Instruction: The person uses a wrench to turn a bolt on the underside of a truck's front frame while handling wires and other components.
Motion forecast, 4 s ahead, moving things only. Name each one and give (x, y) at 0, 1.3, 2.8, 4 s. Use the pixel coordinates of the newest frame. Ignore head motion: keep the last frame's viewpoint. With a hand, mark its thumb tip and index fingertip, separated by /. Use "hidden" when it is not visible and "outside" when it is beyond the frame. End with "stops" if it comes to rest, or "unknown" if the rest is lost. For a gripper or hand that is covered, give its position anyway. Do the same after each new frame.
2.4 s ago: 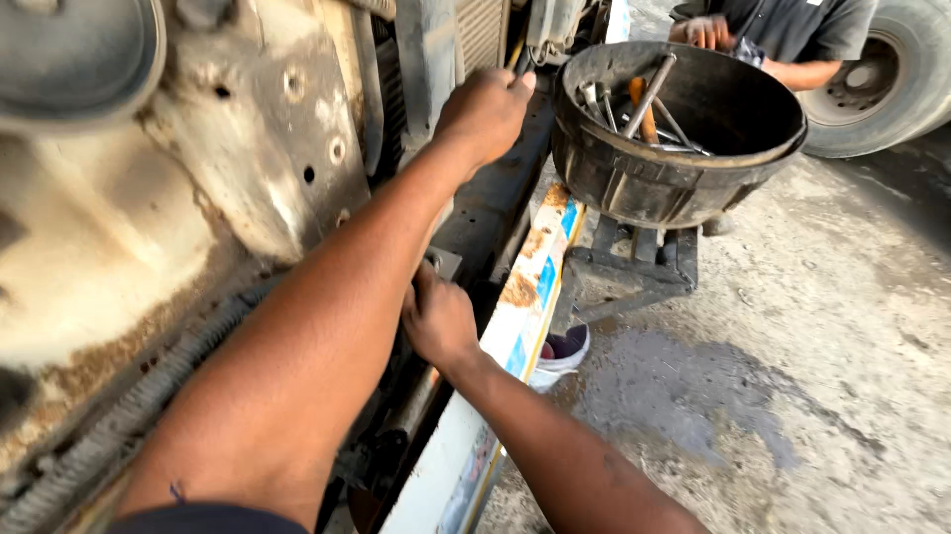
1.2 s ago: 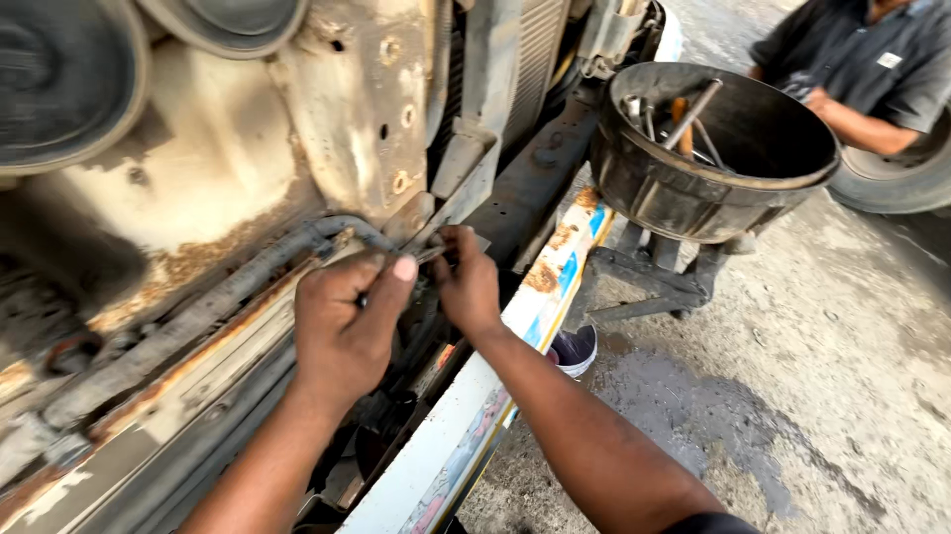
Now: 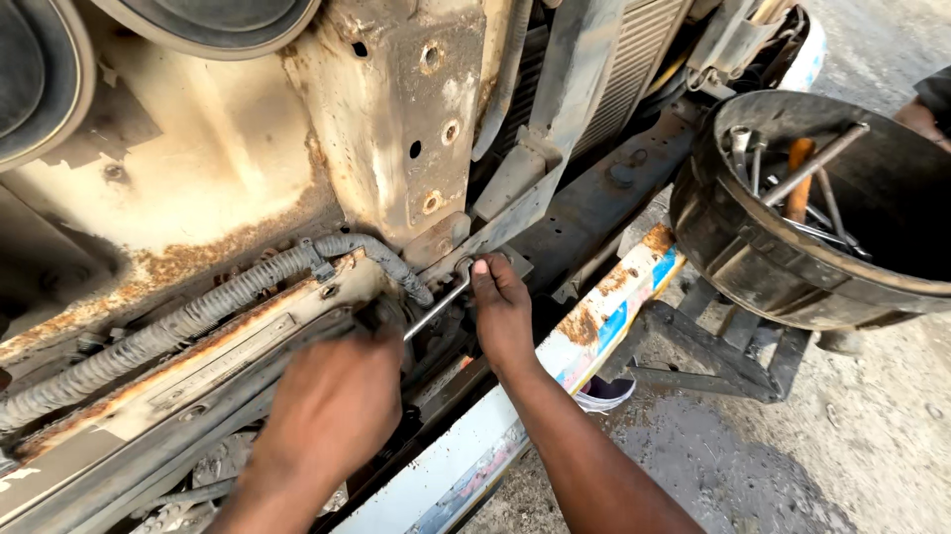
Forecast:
left hand: (366, 380)/(375, 370) (400, 352)/(393, 345) (409, 369)/(393, 366) (425, 363)/(417, 360)

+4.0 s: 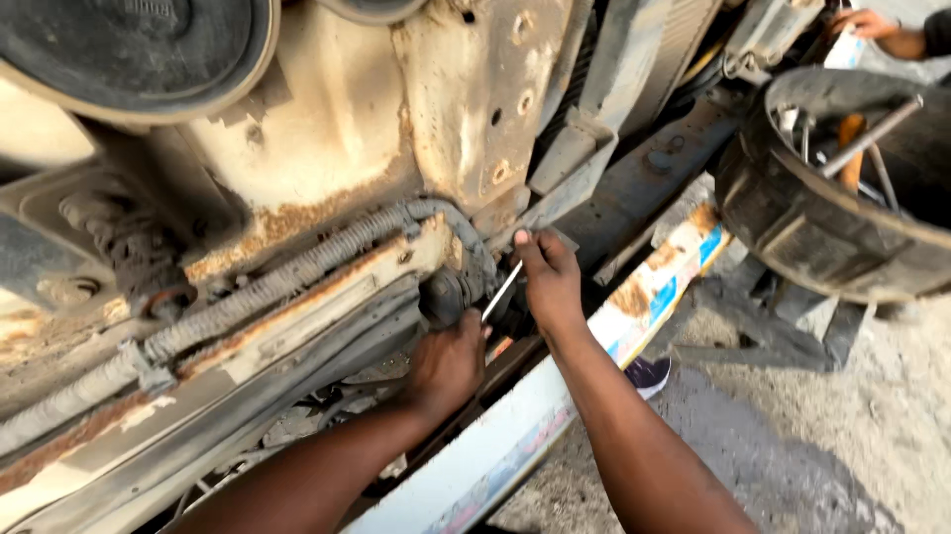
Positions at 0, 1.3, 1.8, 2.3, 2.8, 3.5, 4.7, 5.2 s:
L-shaped steel socket wrench: (495, 301) (490, 300) (505, 297) (488, 297) (490, 308) (475, 303) (482, 313) (503, 272)
left hand: (483, 331)/(475, 330) (477, 327)/(461, 332) (496, 326)/(483, 329) (477, 322)/(470, 315) (484, 328)/(468, 330) (460, 335)/(454, 322) (469, 346)/(459, 337) (461, 328)/(458, 326)

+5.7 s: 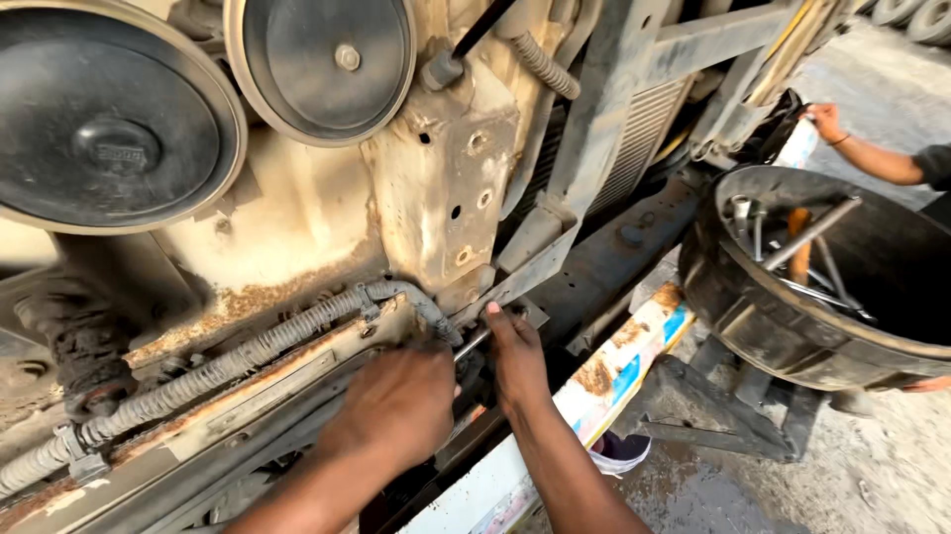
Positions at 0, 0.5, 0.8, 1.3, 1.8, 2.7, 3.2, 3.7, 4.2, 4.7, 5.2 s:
L-shaped steel socket wrench: (464, 350) (467, 355) (449, 368) (485, 326) (459, 359) (452, 327) (443, 344) (471, 337) (467, 357) (475, 356) (459, 365)
left hand: (422, 392)/(427, 383) (464, 384)/(446, 385) (432, 403)/(423, 396) (429, 376)/(432, 370) (444, 389)/(436, 386) (446, 328)/(438, 323) (432, 354)/(423, 349) (435, 385)/(438, 380) (456, 382)/(445, 373) (469, 376)/(458, 377) (428, 409)/(427, 403)
right hand: (493, 306)/(487, 329) (488, 302)/(485, 321) (492, 297)/(482, 315) (496, 287)/(485, 308) (488, 299)/(486, 322) (496, 293)/(482, 308) (499, 288)/(479, 301) (493, 291)/(478, 311) (495, 298)/(488, 319) (495, 300)/(497, 324) (496, 296)/(485, 313)

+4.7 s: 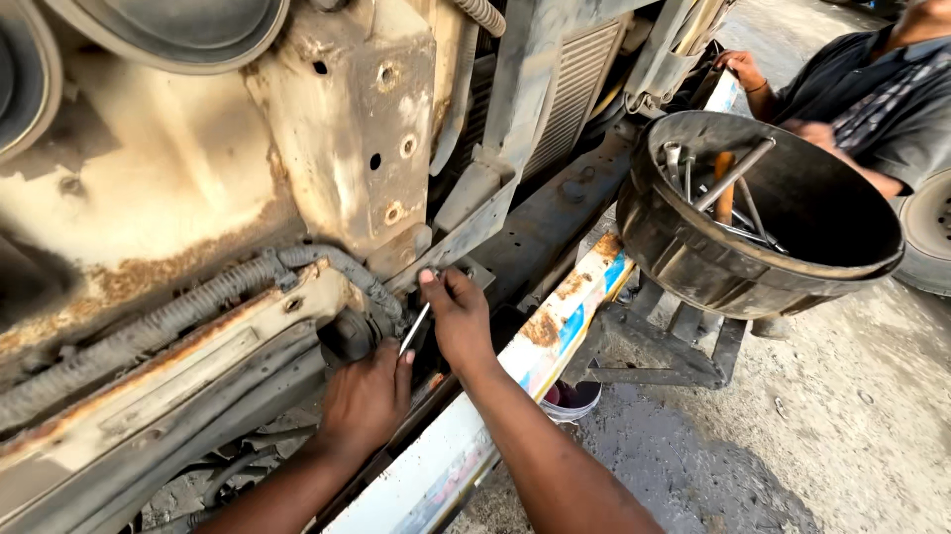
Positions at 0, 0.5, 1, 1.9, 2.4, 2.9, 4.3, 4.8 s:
L-shaped steel socket wrench: (410, 337) (390, 349) (380, 354) (398, 361) (390, 343) (386, 359) (395, 316) (371, 349)
left hand: (407, 359)/(396, 362) (357, 400)/(358, 394) (369, 384)/(356, 387) (395, 388)/(385, 386) (352, 406)/(353, 391) (378, 385)/(365, 388) (339, 388)/(341, 383) (365, 382)/(340, 375)
right hand: (424, 276)/(430, 301) (424, 272)/(415, 291) (419, 278)/(418, 298) (423, 279)/(419, 302) (420, 274)/(416, 288) (419, 280)/(417, 299) (423, 266)/(412, 281) (418, 274)/(419, 296)

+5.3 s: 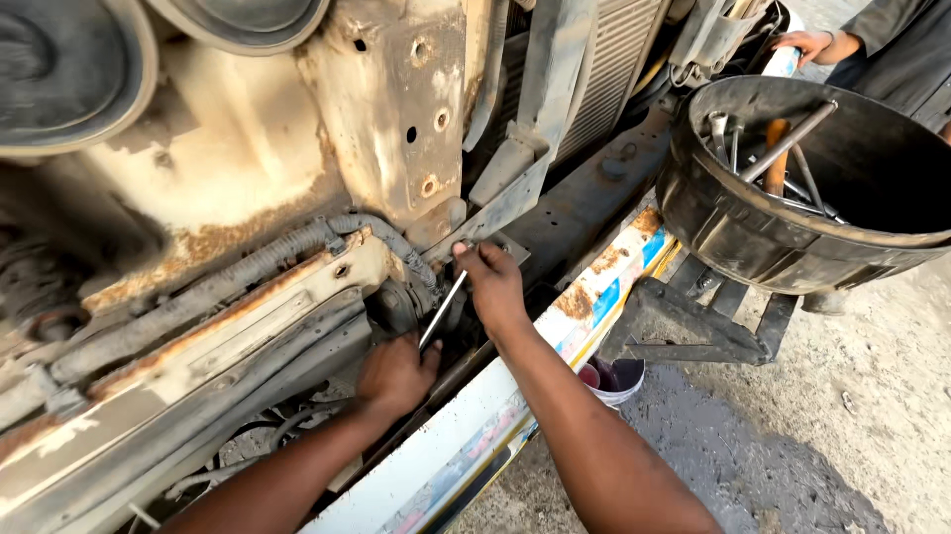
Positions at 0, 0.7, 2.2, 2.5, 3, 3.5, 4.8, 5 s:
L-shaped steel socket wrench: (435, 320) (439, 273) (444, 247) (471, 220) (475, 214) (413, 274) (415, 253) (485, 197)
left hand: (436, 350)/(421, 357) (412, 312)/(400, 314) (426, 211)/(408, 218) (511, 146)/(476, 138) (522, 120)/(498, 133) (397, 301)/(396, 279) (403, 259)/(392, 234) (484, 134)/(490, 124)
right hand: (460, 248)/(462, 272) (465, 230)/(459, 250) (470, 231)/(464, 261) (477, 232)/(463, 258) (475, 250)/(464, 253) (466, 250)/(462, 255) (469, 253)/(468, 255) (470, 250)/(473, 258)

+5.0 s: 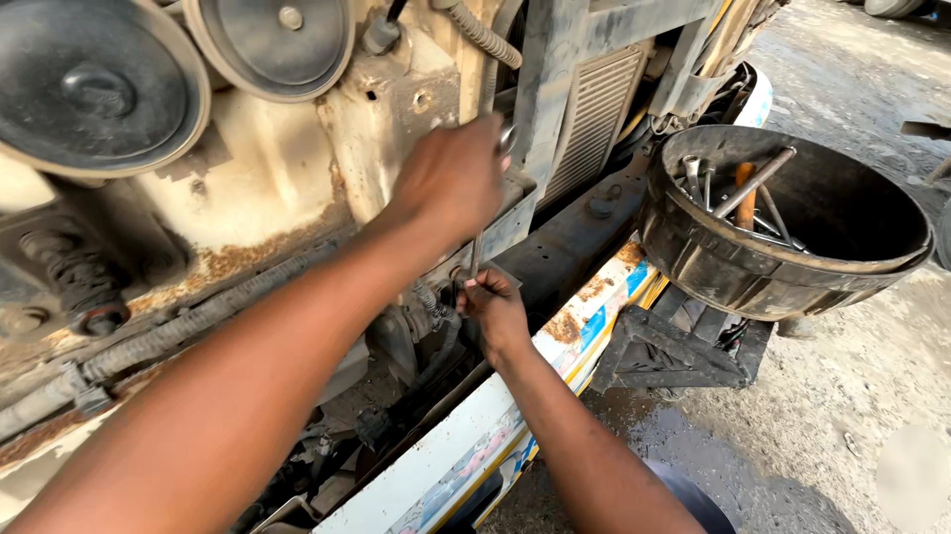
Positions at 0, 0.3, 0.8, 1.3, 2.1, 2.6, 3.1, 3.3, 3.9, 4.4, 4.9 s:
L-shaped steel socket wrench: (481, 230) (507, 219) (468, 241) (409, 339) (495, 229) (439, 285) (412, 343) (406, 328) (492, 203) (490, 214) (444, 247)
left hand: (479, 172)/(484, 164) (569, 163)/(572, 156) (507, 230)/(490, 235) (389, 397)/(388, 382) (543, 187)/(536, 183) (454, 299)/(452, 293) (388, 428)/(372, 411) (386, 393)/(379, 383) (517, 137)/(505, 138) (515, 175)/(509, 175) (473, 266)/(463, 246)
right hand: (467, 280)/(470, 288) (467, 279)/(472, 287) (475, 280)/(469, 282) (471, 281)/(468, 275) (478, 276)/(475, 284) (482, 271)/(475, 269) (470, 272)/(471, 273) (474, 274)/(474, 274) (480, 271)/(478, 277) (477, 270)/(478, 287) (471, 277)/(491, 290)

